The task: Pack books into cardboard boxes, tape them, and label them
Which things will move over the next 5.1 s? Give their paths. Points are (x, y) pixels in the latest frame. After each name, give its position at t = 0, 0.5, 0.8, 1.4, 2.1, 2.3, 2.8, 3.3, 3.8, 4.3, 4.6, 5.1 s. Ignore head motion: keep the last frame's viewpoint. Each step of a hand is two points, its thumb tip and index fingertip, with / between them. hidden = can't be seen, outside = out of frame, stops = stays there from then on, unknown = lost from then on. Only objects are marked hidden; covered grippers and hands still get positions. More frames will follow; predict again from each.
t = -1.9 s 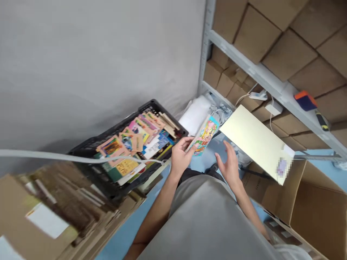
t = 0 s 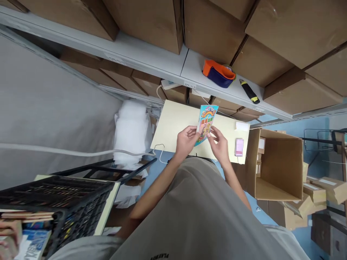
turquoise children's picture book: (205, 123) (212, 131) (207, 130) (205, 135) (207, 131) (208, 136) (203, 128) (207, 136) (206, 140) (201, 136) (201, 130) (196, 131)
left hand: (205, 133)/(201, 131) (202, 132)/(203, 133) (202, 133)/(201, 133) (197, 134)/(193, 130) (206, 144)/(208, 139) (198, 135)/(196, 130) (202, 137)/(201, 133) (200, 137)/(197, 132) (194, 140)/(191, 140) (189, 137)/(190, 131) (190, 131)/(187, 135) (198, 139)/(200, 135)
right hand: (207, 133)/(210, 126) (219, 136)/(214, 134) (219, 134)/(219, 128) (212, 138)/(205, 137) (205, 139)/(205, 135) (213, 138)/(210, 136) (206, 139)/(206, 131) (215, 140)/(211, 138) (217, 143)/(214, 139) (216, 140)/(213, 134) (211, 136)/(212, 142) (199, 132)/(193, 134)

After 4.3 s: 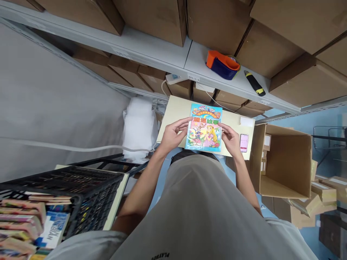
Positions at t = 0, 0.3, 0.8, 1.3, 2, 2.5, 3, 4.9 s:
turquoise children's picture book: (204, 128) (205, 122) (199, 123) (199, 119) (180, 112) stops
left hand: (193, 127)/(194, 122) (194, 121)/(191, 126) (202, 130)/(204, 125) (196, 129)/(199, 118) (173, 120)/(173, 115) (171, 135)/(172, 132) (152, 138)/(153, 137) (149, 144)/(145, 146)
right hand: (219, 131)/(216, 126) (215, 126)/(215, 134) (202, 123)/(196, 127) (191, 125)/(189, 125) (185, 117)/(187, 117) (173, 131)/(176, 132) (150, 129)/(156, 132) (149, 143)/(150, 142)

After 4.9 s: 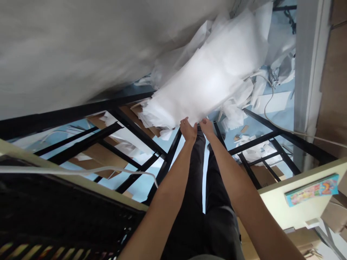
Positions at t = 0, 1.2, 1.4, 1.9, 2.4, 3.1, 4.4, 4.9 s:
white foam wrapping sheet: (209, 76) (286, 163) hidden outside (297, 239) outside (295, 234) (290, 229)
left hand: (195, 122)/(189, 117) (220, 153)/(215, 156) (272, 234)/(246, 228) outside/(328, 250) (287, 206)/(280, 193) (317, 248)/(308, 232) (264, 206)/(269, 194) (263, 203)/(269, 194)
right hand: (198, 121)/(198, 118) (235, 157)/(255, 127) (284, 202)/(294, 173) (326, 252)/(314, 238) (283, 214)/(278, 207) (294, 223)/(287, 208) (282, 223)/(286, 217) (278, 215)/(281, 208)

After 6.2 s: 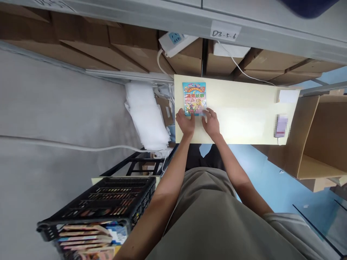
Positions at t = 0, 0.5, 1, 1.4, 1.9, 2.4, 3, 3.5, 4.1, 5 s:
turquoise children's picture book: (195, 99) (186, 83) (221, 122) (217, 122) (216, 121) (215, 121) (205, 120) (210, 119) (218, 122) (223, 117)
white foam wrapping sheet: (225, 119) (225, 119) (225, 119) (225, 119) (229, 122) (228, 123) (223, 122) (230, 121) (238, 118) (233, 117)
left hand: (191, 114)/(184, 109) (179, 97)/(176, 97) (215, 129)/(210, 130) (209, 131)/(208, 131) (202, 125)/(198, 122) (203, 124)/(200, 124) (201, 126)/(198, 119) (208, 125)/(206, 116) (212, 126)/(218, 128) (228, 112)/(230, 104)
right hand: (204, 117)/(203, 111) (202, 114)/(201, 110) (226, 124)/(226, 125) (224, 124)/(223, 125) (222, 127)/(224, 122) (214, 130)/(219, 124) (206, 128)/(207, 124) (200, 138)/(206, 128) (223, 134)/(222, 131) (229, 129)/(232, 128)

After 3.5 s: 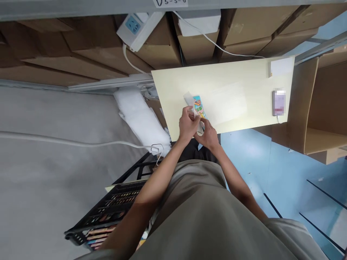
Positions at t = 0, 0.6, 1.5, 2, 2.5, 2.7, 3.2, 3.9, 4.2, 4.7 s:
turquoise children's picture book: (197, 110) (205, 111) (214, 105) (213, 105) (214, 105) (217, 106) (235, 96) (232, 98) (210, 102) (172, 92)
white foam wrapping sheet: (217, 107) (224, 103) (223, 103) (221, 104) (222, 104) (224, 104) (238, 96) (232, 97) (210, 102) (171, 92)
left hand: (197, 116)/(193, 108) (201, 116)/(208, 117) (219, 99)/(219, 89) (206, 117)/(203, 114) (210, 113)/(205, 113) (216, 113)/(213, 111) (240, 107)/(239, 101) (230, 106)/(226, 104) (210, 112)/(205, 108) (168, 104)/(165, 97)
right hand: (192, 131)/(197, 120) (215, 123)/(214, 120) (223, 117)/(226, 115) (222, 116)/(226, 112) (224, 115)/(224, 114) (226, 116)/(225, 113) (244, 103)/(241, 102) (237, 105)/(237, 104) (222, 108)/(224, 105) (185, 95)/(188, 94)

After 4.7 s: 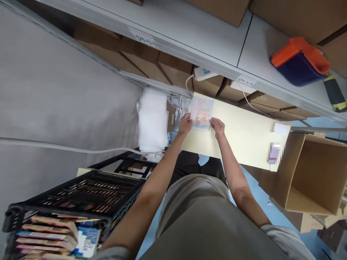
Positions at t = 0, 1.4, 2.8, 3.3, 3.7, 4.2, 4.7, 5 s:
small cardboard box with white labels: hidden outside outside hidden hidden (265, 209) (256, 158) (265, 157)
left hand: (193, 120)/(193, 114) outside/(129, 256) outside outside outside (222, 192)/(213, 175) (223, 143)/(222, 133) (229, 143)/(231, 134)
right hand: (209, 119)/(211, 119) (148, 253)/(150, 231) outside outside (223, 225)/(221, 204) (277, 165)/(278, 151) (267, 162)/(266, 159) (268, 160)/(264, 158)

